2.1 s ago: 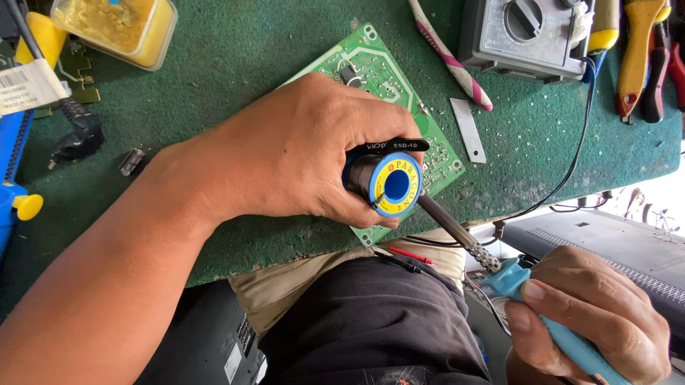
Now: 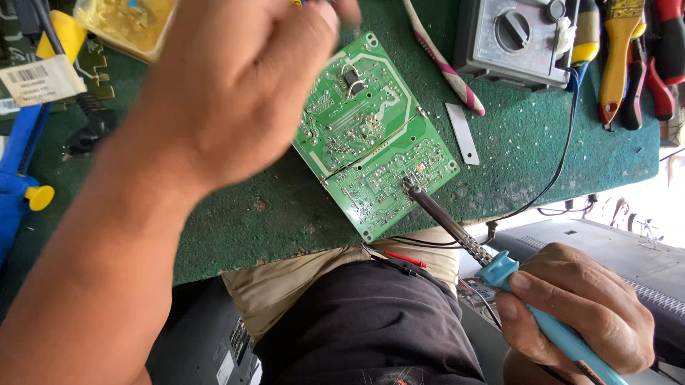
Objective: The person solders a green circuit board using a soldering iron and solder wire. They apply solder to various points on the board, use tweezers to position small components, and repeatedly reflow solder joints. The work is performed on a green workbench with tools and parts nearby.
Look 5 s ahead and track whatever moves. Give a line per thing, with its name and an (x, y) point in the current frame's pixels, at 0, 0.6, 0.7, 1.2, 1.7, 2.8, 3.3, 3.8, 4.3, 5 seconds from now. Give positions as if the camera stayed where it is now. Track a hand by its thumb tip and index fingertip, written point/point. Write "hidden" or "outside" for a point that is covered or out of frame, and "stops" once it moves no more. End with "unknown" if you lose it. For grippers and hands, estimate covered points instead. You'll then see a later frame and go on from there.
soldering iron with light blue handle: (499, 272) (500, 271) (501, 270) (502, 272) (504, 273) (506, 269) (519, 255) stops
blue spool of solder wire: (304, 2) (275, 26) stops
black tweezers: hidden (402, 88) (403, 100) (395, 125) (397, 133) (391, 137) (389, 135) (387, 135) (382, 140) (355, 143)
left hand: (337, 14)/(334, 39) (427, 126)/(420, 112) (426, 141)/(421, 131) (410, 160)/(408, 147) (418, 167)/(409, 143) (412, 170)/(401, 149) (405, 168)/(399, 149) (406, 170)/(398, 150) (398, 170)/(391, 155) (353, 148)/(351, 151)
right hand: (496, 291)/(516, 280) (500, 292)/(520, 279) (500, 290)/(520, 280) (504, 299)/(525, 281) (505, 300)/(524, 279) (507, 299)/(525, 279) (532, 304)/(532, 270) (540, 302)/(531, 268) (535, 301)/(534, 269) (527, 289)/(533, 268)

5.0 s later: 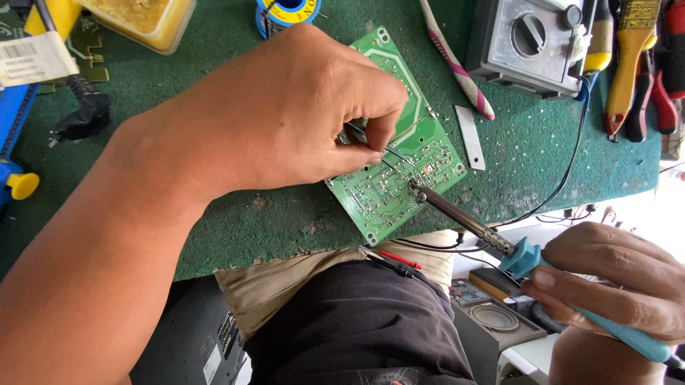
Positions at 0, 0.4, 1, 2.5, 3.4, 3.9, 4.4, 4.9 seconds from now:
soldering iron with light blue handle: (521, 260) (521, 259) (520, 261) (564, 302) (517, 286) (516, 286) (527, 276) (519, 272)
black tweezers: (369, 141) (383, 147) (384, 145) (395, 139) (390, 146) stops
left hand: (366, 146)/(366, 150) (385, 158)/(391, 160) (378, 152)/(393, 155) (397, 144)/(411, 139) (386, 151)/(399, 141) (384, 153)/(395, 143) (393, 146)/(398, 140) (395, 142)/(398, 141)
right hand: (531, 297)/(540, 276) (533, 299)/(540, 277) (531, 301)/(538, 277) (580, 313)/(590, 304) (518, 315)/(534, 286) (521, 313)/(534, 285) (533, 303)/(544, 275) (531, 294)/(545, 276)

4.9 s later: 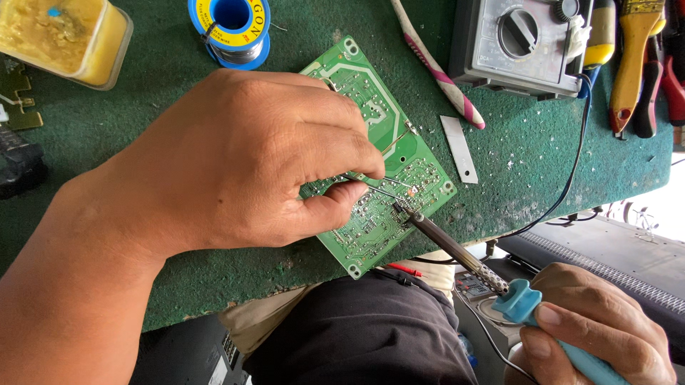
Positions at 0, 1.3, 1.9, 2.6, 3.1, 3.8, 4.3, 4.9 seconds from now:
soldering iron with light blue handle: (517, 302) (619, 320) (528, 295) stops
black tweezers: (362, 180) (383, 179) (388, 168) (387, 170) stops
left hand: (363, 177)/(366, 175) (388, 179)/(398, 173) (377, 137)/(396, 151) (370, 132)/(392, 151) (362, 126)/(390, 151) stops
right hand: (531, 326)/(545, 307) (646, 334)/(636, 322) (551, 319)/(551, 290) (547, 315)/(535, 305) (554, 323)/(547, 286) stops

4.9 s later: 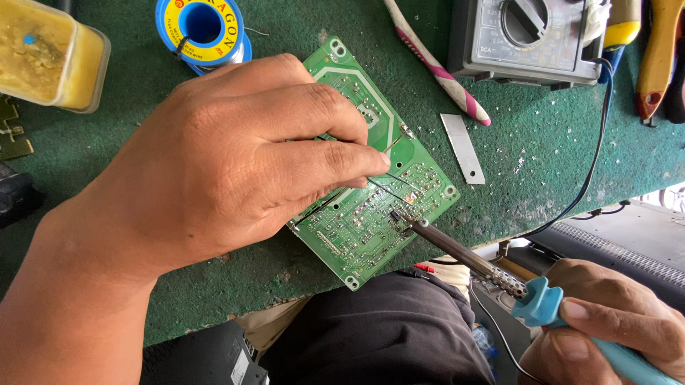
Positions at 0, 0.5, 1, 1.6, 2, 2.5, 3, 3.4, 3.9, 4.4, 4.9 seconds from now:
soldering iron with light blue handle: (537, 303) (564, 310) outside (619, 357) (513, 336) (489, 353) (477, 373) (465, 375) (450, 375) outside (542, 371)
black tweezers: (370, 179) (370, 177) (329, 29) (169, 195) (149, 244) stops
left hand: (346, 138)/(374, 161) (351, 143)/(374, 158) (317, 64)/outside (175, 303)/(149, 212) outside/(240, 369) outside/(340, 384) outside/(359, 382) (335, 379)/(362, 372) (316, 363)/(338, 349) outside (404, 306)/(273, 263)
right hand: (566, 332)/(562, 298) (581, 325)/(562, 353) outside outside/(648, 370) (545, 348)/(537, 350) (522, 371)/(509, 353) outside/(498, 371) outside outside outside outside/(569, 382)

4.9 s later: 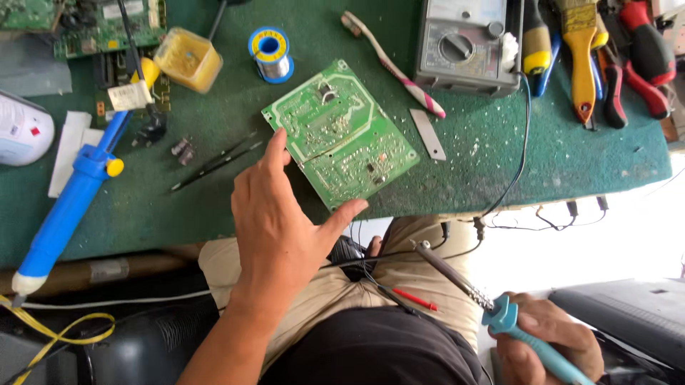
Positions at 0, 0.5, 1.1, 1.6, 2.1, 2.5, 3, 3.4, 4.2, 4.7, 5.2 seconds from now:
soldering iron with light blue handle: (501, 313) (502, 294) (467, 245) (454, 243) (452, 243) (458, 245) (457, 248) (458, 249) (479, 249) (468, 189) (488, 218)
green circuit board: (340, 136) (337, 138) (339, 133) (339, 135) (339, 134) (337, 133) (337, 130) (337, 128) (340, 127) (341, 126) (356, 165)
left hand: (367, 207)/(282, 137) (353, 207)/(272, 139) (353, 202)/(274, 137) (355, 207)/(278, 141) (354, 208)/(278, 141) (354, 207)/(279, 140) (354, 205)/(278, 140) (354, 205)/(279, 139) (355, 205)/(283, 139) (352, 201)/(286, 141) (345, 241)/(305, 183)
right hand: (519, 343)/(526, 323) (508, 311)/(523, 303) (478, 262)/(487, 248) (467, 259)/(472, 243) (465, 260)/(468, 244) (468, 261)/(474, 247) (469, 263)/(475, 251) (468, 264)/(473, 251) (494, 262)/(508, 259) (494, 204)/(498, 193) (530, 243)/(518, 226)

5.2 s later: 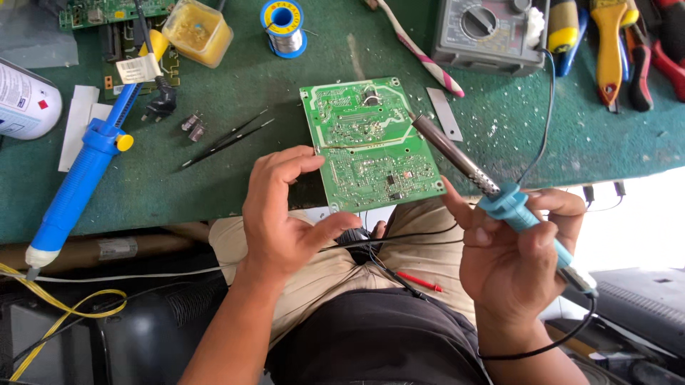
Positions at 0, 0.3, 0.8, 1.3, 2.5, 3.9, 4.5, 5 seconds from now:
soldering iron with light blue handle: (504, 201) (517, 219) (500, 238) (560, 262) (580, 276) (521, 244) (465, 274) (459, 266)
green circuit board: (370, 144) (374, 145) (342, 122) stops
tiny electronic component: hidden hidden hidden hidden hidden (372, 188) (417, 276) (413, 279)
left hand: (357, 222)/(316, 163) (347, 225)/(315, 165) (329, 206)/(300, 173) (345, 210)/(326, 178) (399, 88)/(396, 99) (365, 192)/(379, 174) (411, 278)/(408, 266) (404, 275)/(405, 268)
right hand: (547, 227)/(534, 210) (569, 254)/(551, 230) (516, 249)/(524, 243) (585, 297)/(590, 276) (609, 309)/(613, 292) (535, 295)/(550, 268) (456, 315)/(438, 274) (429, 294)/(445, 295)

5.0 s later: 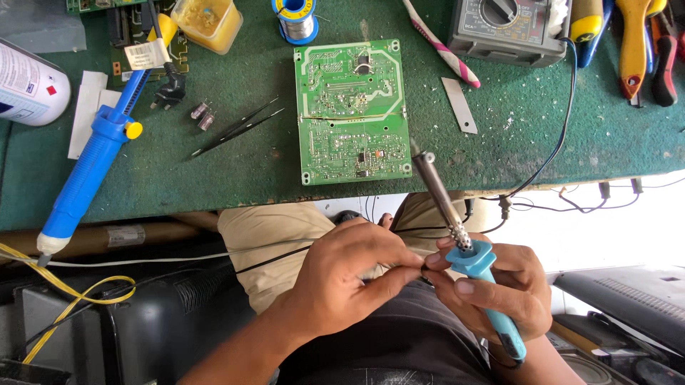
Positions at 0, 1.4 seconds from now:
soldering iron with light blue handle: (471, 259) (517, 175)
tiny electronic component: (424, 272) (388, 135)
left hand: (416, 267)/(417, 260) (374, 132)/(375, 142)
right hand: (439, 287)/(456, 288) (464, 199)/(509, 196)

